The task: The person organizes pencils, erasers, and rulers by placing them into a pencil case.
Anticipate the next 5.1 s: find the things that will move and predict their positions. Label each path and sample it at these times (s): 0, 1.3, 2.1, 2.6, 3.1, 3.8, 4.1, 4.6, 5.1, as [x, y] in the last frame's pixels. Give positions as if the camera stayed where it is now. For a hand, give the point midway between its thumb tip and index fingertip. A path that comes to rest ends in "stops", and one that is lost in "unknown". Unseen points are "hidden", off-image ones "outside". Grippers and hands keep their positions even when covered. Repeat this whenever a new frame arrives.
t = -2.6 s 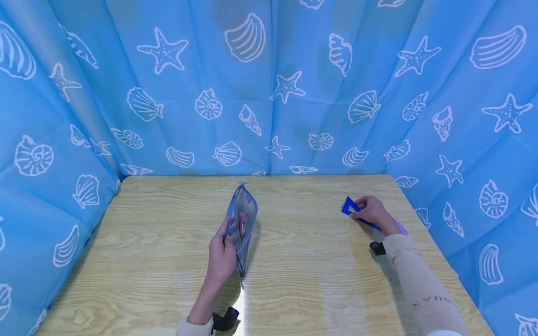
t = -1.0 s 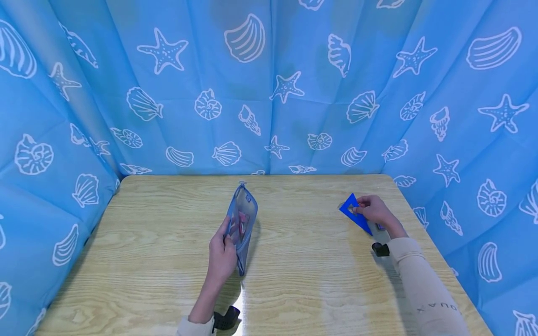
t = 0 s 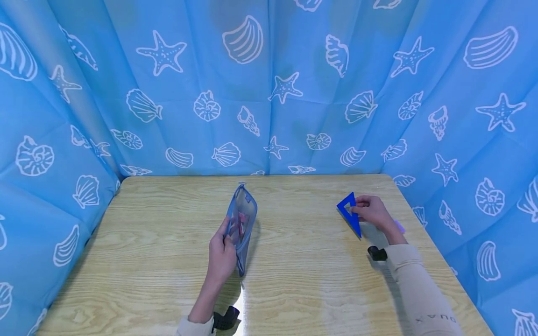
blue triangle ruler: [351, 213] [338, 215] [318, 218] [309, 219] [299, 217] [287, 212] [280, 210] [270, 208] [264, 208]
right hand: [352, 204] [341, 205] [322, 208] [313, 209] [304, 207] [293, 201] [286, 198] [276, 196] [270, 195]

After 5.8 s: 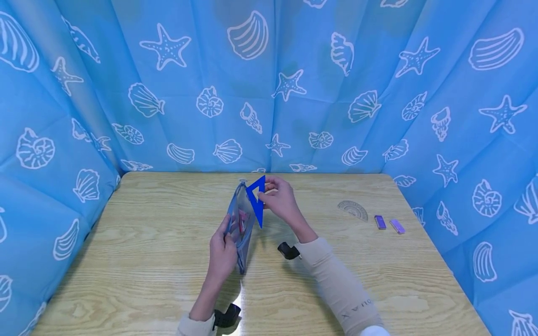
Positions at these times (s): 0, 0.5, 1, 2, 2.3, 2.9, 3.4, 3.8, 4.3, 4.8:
blue triangle ruler: [257, 198] [251, 199] [250, 198] [244, 220] stops
right hand: [264, 186] [258, 187] [257, 186] [253, 194] [254, 194] [270, 207] [295, 218] [318, 217] [342, 204] [352, 203]

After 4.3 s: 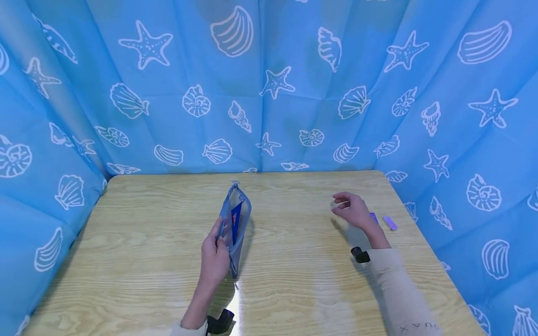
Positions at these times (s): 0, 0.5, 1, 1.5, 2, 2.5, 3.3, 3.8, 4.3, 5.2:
clear plastic protractor: [344, 205] [344, 205] [345, 206] [345, 206] [344, 206] [345, 209] [339, 211] [335, 211] [324, 215] [304, 220]
right hand: [334, 201] [344, 200] [343, 204] [345, 205] [344, 205] [346, 204] [342, 200] [337, 201] [325, 205] [305, 208]

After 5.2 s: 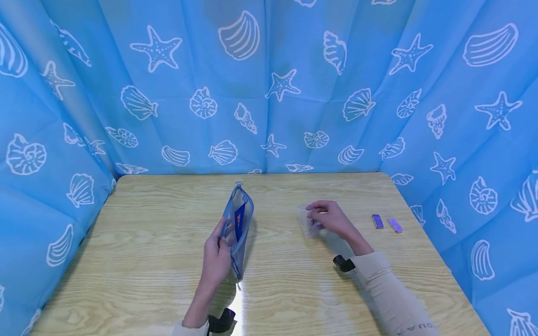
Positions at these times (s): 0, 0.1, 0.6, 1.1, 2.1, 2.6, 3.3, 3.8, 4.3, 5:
clear plastic protractor: [308, 220] [305, 221] [286, 216] [274, 212] [253, 203] [249, 201] [242, 210] [239, 222] hidden hidden
right hand: [310, 209] [307, 209] [289, 205] [278, 200] [259, 192] [253, 191] [249, 195] [258, 198] [305, 204] [372, 209]

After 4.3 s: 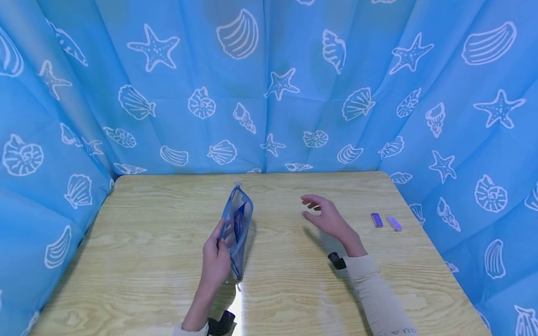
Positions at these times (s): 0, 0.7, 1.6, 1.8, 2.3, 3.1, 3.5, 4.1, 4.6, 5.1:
dark purple eraser: [377, 220] [377, 220] [377, 220] [376, 220] [375, 221] [373, 212] [367, 209] [356, 212] [334, 213] [307, 214]
right hand: [304, 204] [371, 209] [375, 215] [376, 218] [374, 218] [372, 210] [366, 209] [355, 211] [334, 212] [309, 212]

